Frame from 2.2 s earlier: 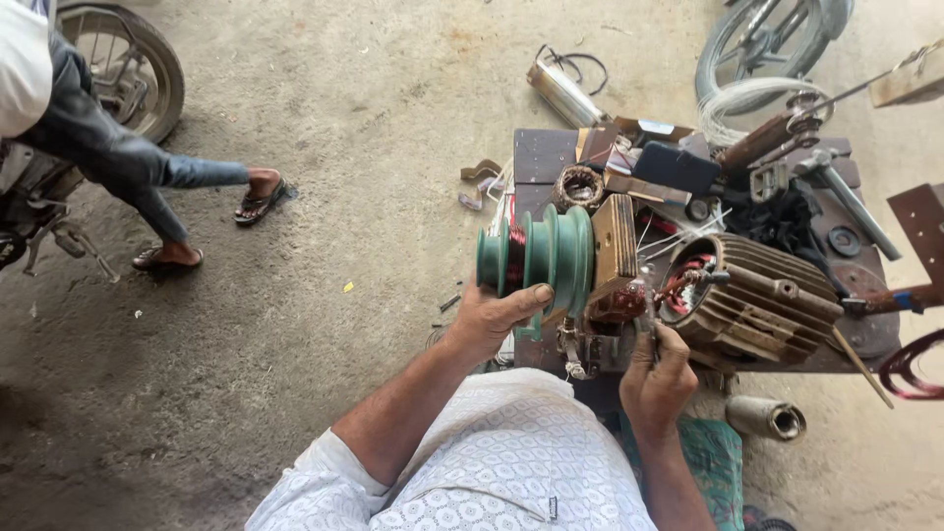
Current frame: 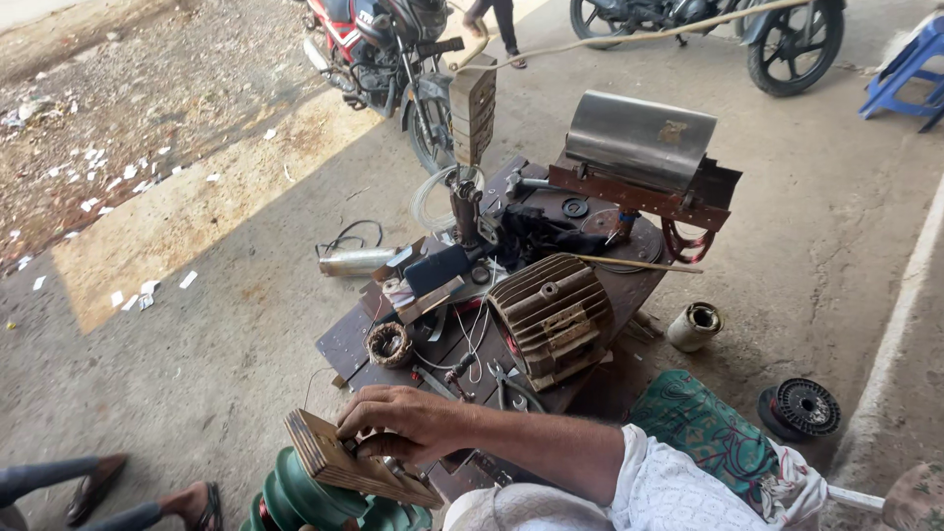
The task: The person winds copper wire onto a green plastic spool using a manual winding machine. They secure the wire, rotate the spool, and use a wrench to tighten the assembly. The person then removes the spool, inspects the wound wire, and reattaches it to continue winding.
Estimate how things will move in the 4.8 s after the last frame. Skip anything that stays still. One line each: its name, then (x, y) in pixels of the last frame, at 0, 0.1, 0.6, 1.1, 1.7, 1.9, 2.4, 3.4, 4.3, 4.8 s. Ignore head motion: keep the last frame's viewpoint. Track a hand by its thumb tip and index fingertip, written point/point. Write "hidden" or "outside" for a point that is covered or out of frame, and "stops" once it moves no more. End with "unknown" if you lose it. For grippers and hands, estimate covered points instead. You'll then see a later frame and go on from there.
green stepped plastic spool half: (307, 496) (296, 512) outside (304, 515) (323, 506) (320, 507) (312, 509) outside outside (308, 519)
wooden bar with holes: (358, 465) (356, 469) (343, 480) (352, 463) (363, 460) (364, 457) (352, 460) (338, 484) (326, 477) (358, 468)
copper wire coil: (265, 516) (257, 530) outside outside outside outside outside hidden hidden (275, 523)
small metal nut: hidden (347, 444) (339, 457) (355, 454) (375, 450) (373, 450) (368, 451) hidden (347, 467) hidden
left hand: (309, 520)/(327, 494) (302, 527)/(323, 501) outside/(309, 518) outside/(324, 507) outside/(352, 520) outside/(350, 520) outside/(342, 510) outside/(326, 503) (334, 513)/(342, 473) outside/(346, 508)
right hand: (361, 458)/(346, 435) (357, 456)/(341, 436) (343, 469)/(338, 450) (365, 447)/(367, 432) (374, 445)/(373, 448) (377, 451)/(379, 448) (370, 447)/(373, 443) (356, 468)/(366, 462) (366, 478)/(351, 462) (383, 466)/(369, 448)

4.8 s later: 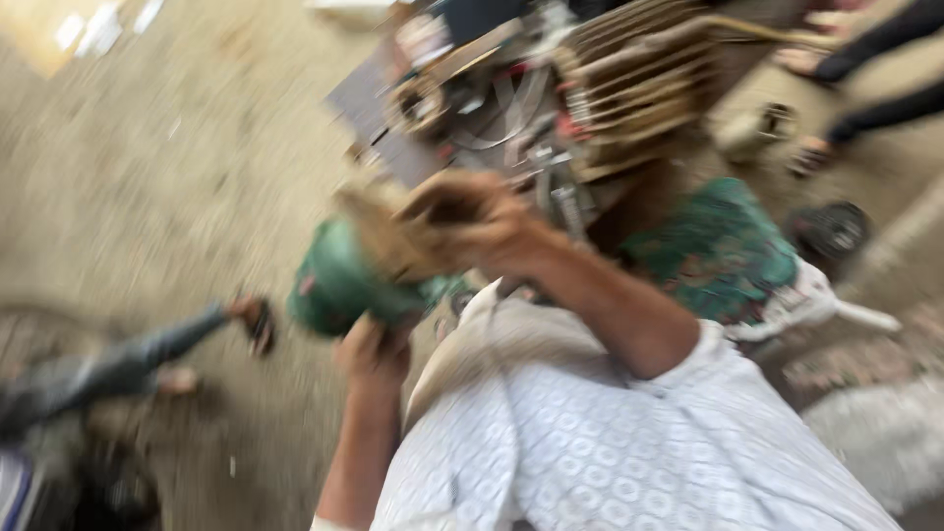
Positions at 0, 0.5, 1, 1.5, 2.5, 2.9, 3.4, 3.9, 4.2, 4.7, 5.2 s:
green stepped plastic spool half: (342, 280) (364, 268) (369, 267) (381, 258) (332, 278) (366, 240) (332, 273) (348, 257) (365, 246) (361, 259) (358, 267)
green stepped plastic spool half: hidden hidden hidden hidden (439, 294) (422, 285) (426, 293) stops
wooden bar with holes: (395, 236) (417, 213) (440, 189) (468, 173) (461, 175) (458, 179) (464, 178) (452, 159) (438, 165) (407, 203) (402, 217)
copper wire coil: (307, 280) (339, 288) (348, 279) (364, 275) (320, 294) (362, 262) (314, 284) (333, 268) (349, 263) (337, 275) (332, 284)
left hand: (373, 305)/(380, 273) (385, 316)/(395, 281) (396, 295)/(368, 254) (407, 295)/(399, 258) (349, 302)/(351, 287) (369, 244)/(390, 254) (345, 296)/(339, 274) (369, 287)/(378, 254) (389, 279)/(382, 246) (390, 283)/(385, 257) (387, 299)/(386, 271)
right hand: (430, 238)/(411, 216) (443, 211)/(437, 198) (457, 203)/(427, 162) (487, 185)/(460, 153) (490, 166)/(474, 150) (495, 172)/(478, 158) (499, 164)/(478, 143) (476, 171)/(456, 166) (460, 180)/(430, 156) (446, 202)/(428, 188) (472, 178)/(449, 151)

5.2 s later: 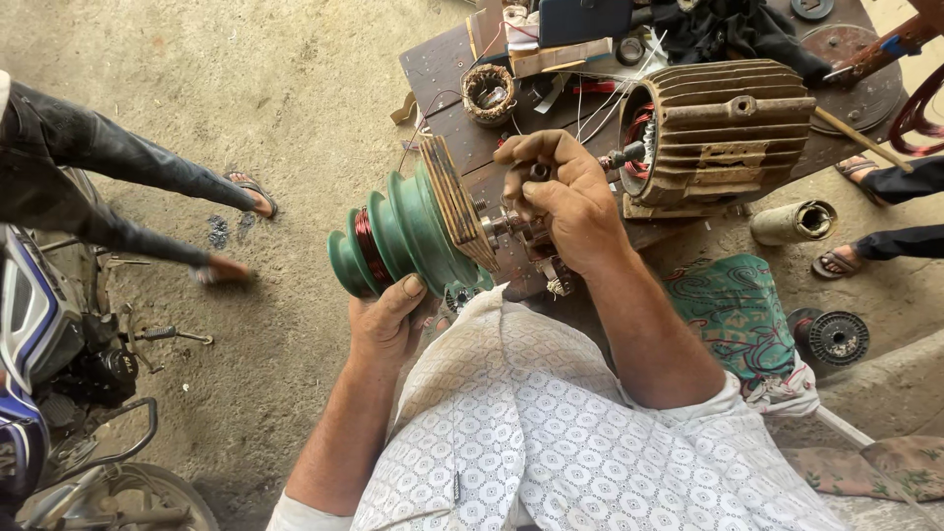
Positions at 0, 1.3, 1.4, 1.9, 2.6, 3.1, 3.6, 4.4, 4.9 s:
green stepped plastic spool half: (398, 239) (394, 250) (394, 249) (394, 250) (393, 251) (390, 249) (390, 244) (424, 233) (430, 225)
wooden bar with holes: (457, 204) (459, 214) (459, 213) (457, 216) (455, 218) (453, 214) (452, 211) (500, 189) (522, 173)
copper wire coil: (369, 248) (370, 261) (368, 261) (367, 262) (365, 264) (365, 261) (365, 258) (400, 243) (407, 239)
small metal nut: (540, 173) (486, 216) (485, 216) (483, 216) (481, 216) (480, 216) (477, 210) hidden hidden
left hand: (418, 281)/(423, 251) (419, 297)/(423, 268) (419, 299)/(424, 267) (417, 297)/(421, 271) (417, 297)/(422, 271) (415, 296)/(420, 270) (417, 296)/(421, 264) (451, 286)/(440, 232) (457, 277)/(455, 231)
right hand: (535, 187)/(523, 153) (491, 230)/(484, 201) (490, 229)/(480, 200) (488, 228)/(479, 202) (485, 209)/(500, 230) (506, 188)/(485, 181) (485, 220)/(474, 215) (504, 210)/(488, 204) (527, 193)/(510, 172)

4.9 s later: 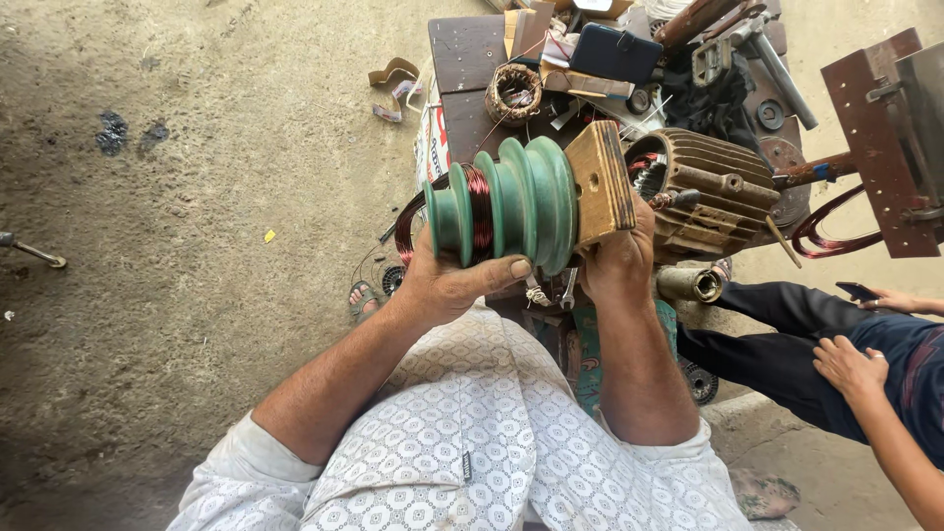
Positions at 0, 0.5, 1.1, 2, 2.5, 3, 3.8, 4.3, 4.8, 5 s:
green stepped plastic spool half: (501, 207) (507, 200) (520, 194) (493, 110) (498, 110) (464, 147) (403, 167) (448, 188) (463, 184) (463, 183)
green stepped plastic spool half: hidden hidden hidden (491, 331) (485, 331) (509, 308) (502, 301) (528, 297) stops
wooden bar with holes: (600, 184) (602, 173) (617, 169) (539, 186) (538, 188) (524, 184) (477, 178) (511, 179) (528, 170) (532, 167)
copper wire coil: (472, 214) (474, 224) (480, 219) (347, 174) (414, 209) (448, 226) (431, 245) stops
silver open-end wrench: (569, 289) (569, 289) (569, 289) hidden hidden hidden (570, 268) (675, 271) (597, 229) (617, 247)
small metal nut: hidden hidden hidden hidden hidden hidden (483, 147) (527, 172) (546, 170) (565, 171)
left hand: (522, 267)/(520, 220) (499, 285)/(506, 262) (495, 273)/(510, 297) (391, 197)/(395, 207) (493, 238)/(486, 171) (513, 273)/(488, 200) (484, 256)/(458, 237) (519, 246)/(509, 222) (534, 247)/(529, 229) (533, 246)/(531, 230)
right hand: (609, 206)/(579, 179) (630, 208)/(597, 192) (579, 249)/(587, 204) (548, 145)/(551, 136) (538, 180)/(559, 149) (564, 274)/(576, 265) (557, 280)/(555, 288) (673, 291)/(692, 267) (605, 299)/(622, 285) (620, 307)/(643, 308)

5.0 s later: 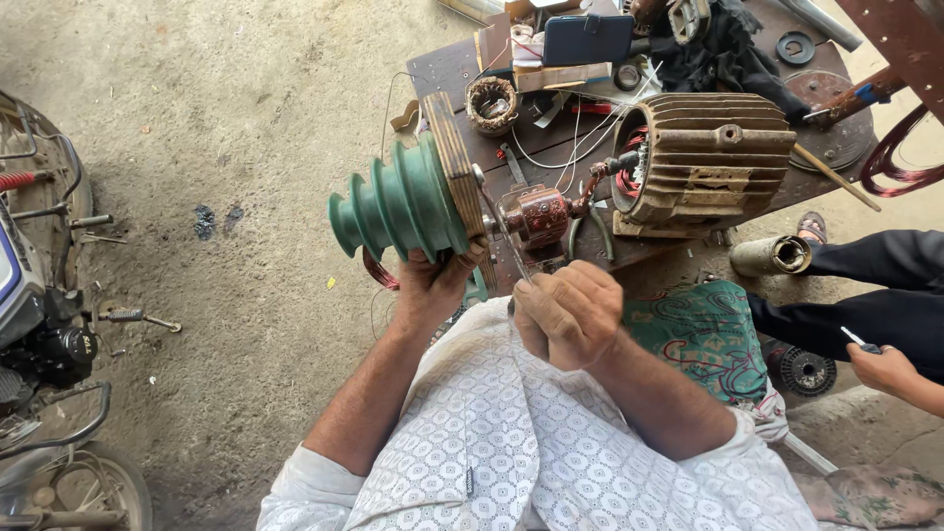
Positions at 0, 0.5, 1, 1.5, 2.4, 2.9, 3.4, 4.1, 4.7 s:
green stepped plastic spool half: (398, 205) (402, 206) (395, 185) (393, 193) (411, 237) (421, 235) (412, 204) (376, 207) (376, 207)
wooden bar with holes: (459, 177) (464, 177) (461, 157) (455, 162) (499, 193) (513, 185) (472, 177) (471, 276) (471, 276)
copper wire coil: (383, 268) (381, 268) (375, 267) (373, 268) (377, 297) (378, 297) (395, 277) (302, 301) (329, 353)
silver open-end wrench: (504, 233) (484, 207) (487, 101) (458, 205) (447, 232) (493, 96) (659, 99) (590, 257) (581, 271)
small metal nut: (478, 174) (478, 171) (472, 163) (466, 156) hidden hidden hidden (443, 175) hidden
left hand: (480, 247)/(472, 233) (480, 248)/(473, 238) (476, 229)/(456, 212) (471, 232)/(458, 222) (497, 278)/(493, 276) (505, 278)/(495, 266) (487, 253)/(477, 236) (284, 287)/(302, 264) (291, 344)/(333, 320)
right hand: (519, 287)/(522, 284) (530, 243)/(510, 225) outside (533, 207)/(525, 190) (539, 228)/(508, 204) outside/(494, 20) outside (609, 251)/(611, 256) (581, 293)/(590, 280)

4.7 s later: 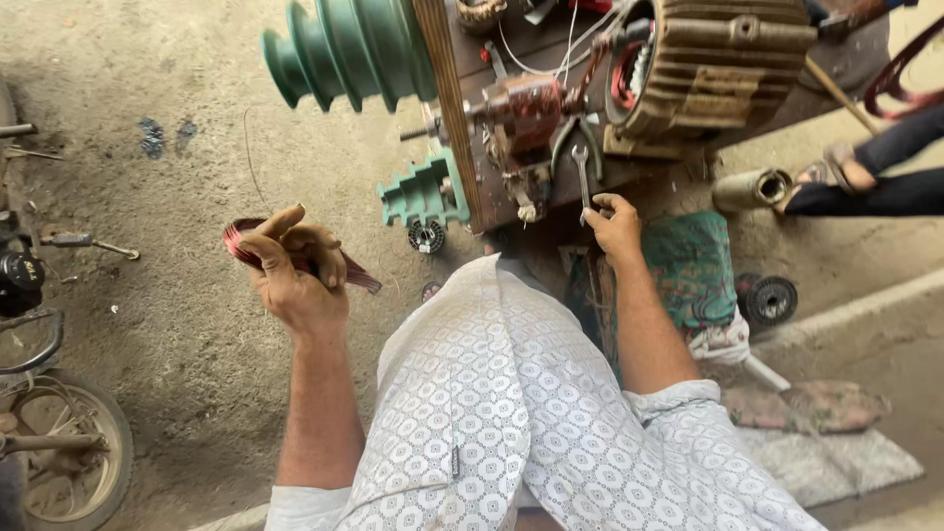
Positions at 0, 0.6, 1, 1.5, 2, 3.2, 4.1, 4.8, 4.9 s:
copper wire coil: (295, 255) (257, 367) (328, 349) (475, 326) (535, 353) (629, 381) (627, 332) (568, 386) (579, 381)
silver open-end wrench: (584, 180) hidden hidden hidden (576, 301) hidden (522, 306) (515, 288) (516, 274)
left hand: (246, 242)/(298, 216) (223, 360)/(275, 338) (332, 338)/(367, 336) (490, 331)/(507, 346) (556, 347)/(569, 350) (547, 277)/(543, 274) (520, 310)/(520, 309) (510, 300)/(508, 293) (514, 288)/(513, 283)
right hand: (580, 208)/(591, 194) (556, 184)/(573, 163) (551, 231)/(554, 222) (540, 359)/(547, 340) (548, 369)/(554, 365) (640, 363)/(646, 365) (648, 317)/(646, 318) (580, 383)/(569, 393) (586, 380)/(580, 383)

